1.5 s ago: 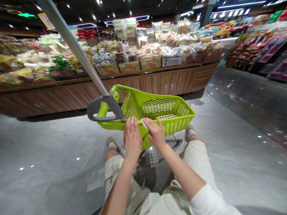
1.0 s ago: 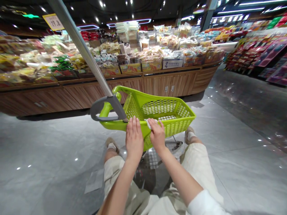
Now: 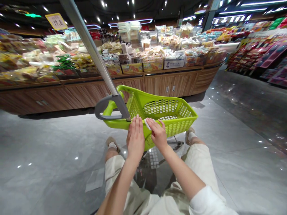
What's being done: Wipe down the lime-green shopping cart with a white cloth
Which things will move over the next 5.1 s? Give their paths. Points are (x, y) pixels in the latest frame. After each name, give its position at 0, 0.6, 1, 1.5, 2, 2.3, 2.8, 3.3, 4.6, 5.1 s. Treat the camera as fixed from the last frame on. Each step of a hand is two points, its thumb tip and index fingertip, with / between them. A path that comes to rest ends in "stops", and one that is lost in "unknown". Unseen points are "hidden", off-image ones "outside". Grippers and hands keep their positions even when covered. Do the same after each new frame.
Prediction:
lime-green shopping cart: (148, 112) (149, 112) (149, 112) (148, 112) (142, 114) (140, 115) (138, 115) stops
small white cloth: (147, 124) (147, 120) (171, 122) (153, 124) (161, 123) (172, 124) (167, 120) (182, 122) (181, 122) (163, 124)
left hand: (141, 132)/(140, 118) (141, 132)/(141, 118) (141, 133)/(140, 117) (139, 133)/(138, 117) (157, 133)/(158, 118) (157, 133)/(160, 118) (158, 133)/(159, 119) (156, 133)/(158, 119) stops
right hand: (154, 131)/(145, 120) (147, 130)/(139, 119) (175, 129)/(168, 119) (160, 130)/(151, 119) (167, 130)/(159, 120) (179, 130)/(172, 120) (166, 130)/(159, 120) (185, 128)/(179, 119) (186, 129)/(179, 119) (168, 132)/(159, 122)

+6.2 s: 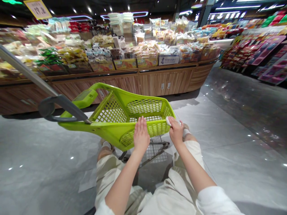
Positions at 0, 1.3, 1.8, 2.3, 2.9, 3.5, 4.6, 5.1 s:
small white cloth: (168, 121) (160, 122) (150, 119) (165, 120) (171, 120) (169, 121) (151, 119) (172, 120)
left hand: (147, 134)/(145, 118) (145, 134)/(145, 119) (146, 133)/(146, 119) (147, 134)/(145, 119) (151, 130)/(145, 118) stops
right hand: (172, 127)/(167, 118) (168, 129)/(159, 119) (153, 130)/(145, 120) (167, 129)/(162, 118) (176, 128)/(170, 117) (175, 129)/(169, 117) (154, 129)/(147, 119) (174, 127)/(170, 116)

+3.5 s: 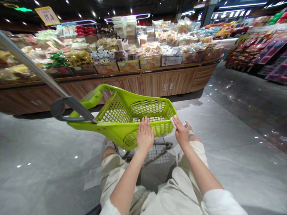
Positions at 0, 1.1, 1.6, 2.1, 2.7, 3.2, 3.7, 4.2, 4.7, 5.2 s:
small white cloth: (173, 121) (155, 120) (175, 120) (174, 121) (166, 121) (153, 119) (165, 119) (176, 120) (162, 121) (154, 119)
right hand: (178, 129)/(172, 118) (157, 129)/(151, 119) (178, 128)/(173, 117) (179, 128)/(172, 118) (172, 130)/(164, 119) (155, 131)/(148, 120) (166, 129)/(160, 117) (181, 128)/(175, 116) (169, 130)/(161, 119) (157, 130)/(150, 120)

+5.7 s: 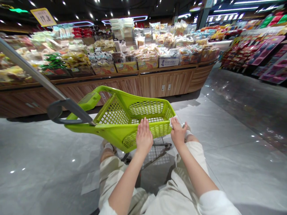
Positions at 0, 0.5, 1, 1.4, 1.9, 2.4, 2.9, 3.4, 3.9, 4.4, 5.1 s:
small white cloth: (172, 122) (167, 122) (153, 121) (173, 122) (165, 122) (152, 120) (169, 121) (170, 121) (152, 122) (159, 122) (160, 121)
right hand: (174, 129)/(169, 118) (174, 130)/(167, 119) (155, 131)/(147, 121) (177, 128)/(172, 118) (172, 130)/(164, 119) (153, 131)/(145, 121) (172, 128)/(166, 118) (176, 129)/(169, 118) (155, 132)/(147, 122) (162, 131)/(156, 120) (162, 130)/(156, 119)

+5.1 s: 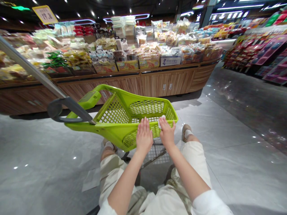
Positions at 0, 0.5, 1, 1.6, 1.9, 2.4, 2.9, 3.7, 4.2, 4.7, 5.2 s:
lime-green shopping cart: (127, 116) (126, 115) (127, 116) (127, 115) (125, 115) (126, 116) (127, 115) (126, 116) (126, 117) (135, 113) (135, 108)
small white cloth: (161, 121) (176, 121) (158, 122) (152, 121) (174, 120) (156, 122) (159, 118) (152, 121) (174, 122) (171, 131) (145, 140)
left hand: (150, 131)/(148, 119) (150, 130)/(147, 119) (149, 131)/(147, 119) (149, 131)/(148, 119) (149, 131)/(147, 119) (148, 131)/(147, 120) (149, 131)/(147, 119) (149, 131)/(147, 119) (148, 132)/(148, 120) (144, 128)/(141, 118) (141, 132)/(140, 123)
right hand: (164, 129)/(158, 118) (181, 128)/(175, 118) (165, 131)/(157, 120) (156, 131)/(147, 121) (180, 128)/(173, 118) (162, 131)/(154, 121) (159, 130)/(151, 119) (156, 130)/(149, 121) (182, 128)/(173, 120) (177, 138)/(169, 128) (152, 146)/(142, 139)

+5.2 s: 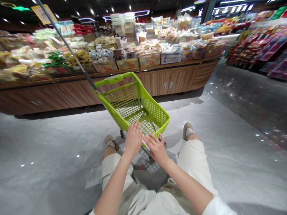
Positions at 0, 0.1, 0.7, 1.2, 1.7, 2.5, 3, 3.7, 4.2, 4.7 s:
small white cloth: (145, 140) (145, 137) (162, 119) (157, 122) (145, 135) (146, 132) (164, 117) (166, 116) (147, 126) (153, 124)
left hand: (141, 131)/(140, 122) (140, 136)/(140, 126) (143, 140)/(141, 128) (142, 140)/(141, 128) (143, 140)/(141, 128) (143, 142)/(142, 129) (144, 141)/(143, 128) (143, 139)/(142, 126) (144, 140)/(143, 126) (146, 140)/(144, 126)
right hand: (152, 146)/(142, 138) (154, 142)/(144, 136) (167, 127)/(160, 119) (165, 129)/(156, 122) (148, 140)/(140, 131) (153, 139)/(143, 131) (172, 124)/(164, 118) (173, 125)/(165, 117) (155, 136)/(144, 128) (157, 133)/(149, 124)

